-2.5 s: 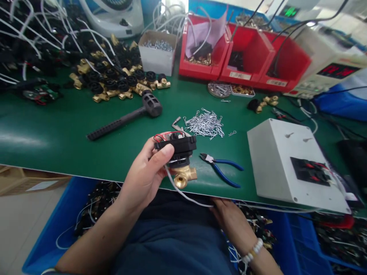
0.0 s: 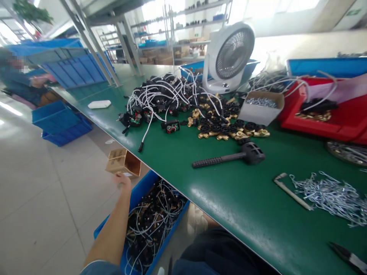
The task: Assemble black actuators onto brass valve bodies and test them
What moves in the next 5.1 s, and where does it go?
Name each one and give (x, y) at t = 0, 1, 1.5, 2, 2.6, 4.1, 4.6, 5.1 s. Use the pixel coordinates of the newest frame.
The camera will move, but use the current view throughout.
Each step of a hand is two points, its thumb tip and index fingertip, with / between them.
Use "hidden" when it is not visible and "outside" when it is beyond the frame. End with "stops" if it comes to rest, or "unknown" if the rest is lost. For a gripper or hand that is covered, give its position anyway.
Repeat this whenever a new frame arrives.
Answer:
black actuator with white cable: (171, 128) (187, 161) (182, 156) (261, 180) (259, 173) (234, 167) stops

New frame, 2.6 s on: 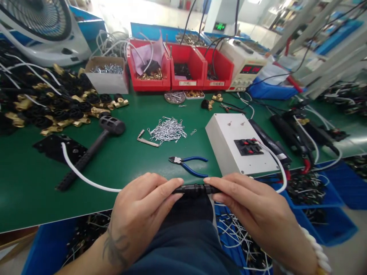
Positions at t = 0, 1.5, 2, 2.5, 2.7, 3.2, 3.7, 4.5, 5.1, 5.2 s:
black actuator with white cable: (54, 147) (60, 151) (60, 151) (60, 151) (65, 153) (103, 152) (173, 180) (171, 183) stops
white test cable with black connector: (283, 183) (248, 184) stops
right hand: (217, 191)/(206, 182) (231, 134)/(228, 134) (231, 118)/(231, 121) (232, 117)/(233, 122) (254, 105)/(253, 105) (168, 184)/(168, 151) (173, 204)/(175, 156) (162, 208)/(175, 160) (162, 212)/(176, 161) (162, 212)/(176, 160)

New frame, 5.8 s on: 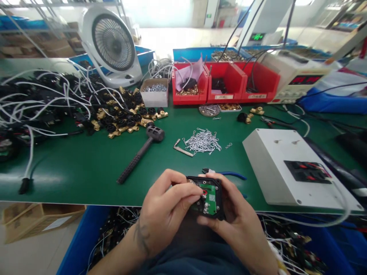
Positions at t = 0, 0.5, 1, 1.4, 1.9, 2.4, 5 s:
black actuator with white cable: (206, 197) (193, 181) (197, 181) (199, 178) (191, 181) (181, 172) hidden
brass valve body with black collar: hidden hidden (140, 147) (216, 194) (228, 202) (213, 200) (205, 211)
left hand: (194, 191)/(202, 192) (138, 124)/(136, 118) (147, 153)/(140, 137) (203, 187)/(195, 174) (198, 189)/(192, 169) (168, 159)/(182, 160) unknown
right hand: (196, 215)/(207, 176) (191, 183)/(199, 165) (200, 200)/(201, 181) (222, 210)/(214, 183) (227, 218)/(227, 186) (224, 212)/(212, 192) (213, 219)/(202, 195)

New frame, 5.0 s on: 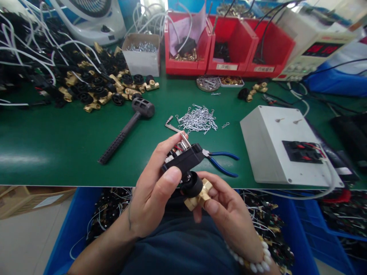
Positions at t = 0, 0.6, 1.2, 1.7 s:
black actuator with white cable: hidden (192, 156) (205, 159) (192, 152)
brass valve body with black collar: (197, 192) (203, 179) (212, 192) (199, 174)
right hand: (206, 200)/(195, 175) (203, 184)/(195, 164) (250, 155)/(215, 141) (220, 133)/(211, 129)

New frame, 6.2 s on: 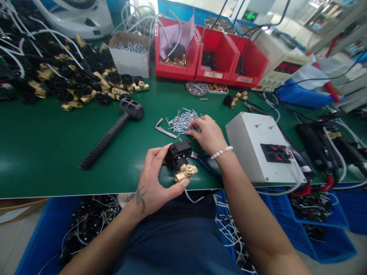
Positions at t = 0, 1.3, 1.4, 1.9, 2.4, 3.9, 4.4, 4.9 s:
blue-handled cutting pliers: (204, 160) (204, 160) (204, 160) hidden hidden (215, 166) (248, 155) (306, 136)
metal retaining clip: hidden (204, 143) (197, 157) (183, 163) stops
right hand: (190, 132)/(189, 129) (200, 144)/(203, 140) (194, 155)/(201, 157) (194, 159)/(185, 162) (191, 158)/(185, 164) (224, 163)/(216, 154) unknown

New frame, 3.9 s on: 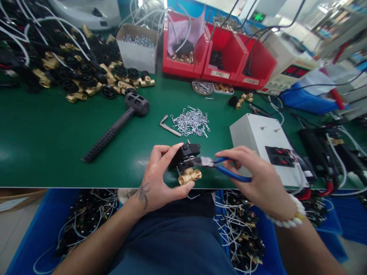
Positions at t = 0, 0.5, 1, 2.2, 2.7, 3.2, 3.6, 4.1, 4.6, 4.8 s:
blue-handled cutting pliers: (221, 166) (258, 156) (322, 140) (216, 165) (215, 166) (213, 166) (221, 166) (333, 154) (215, 169) (250, 161)

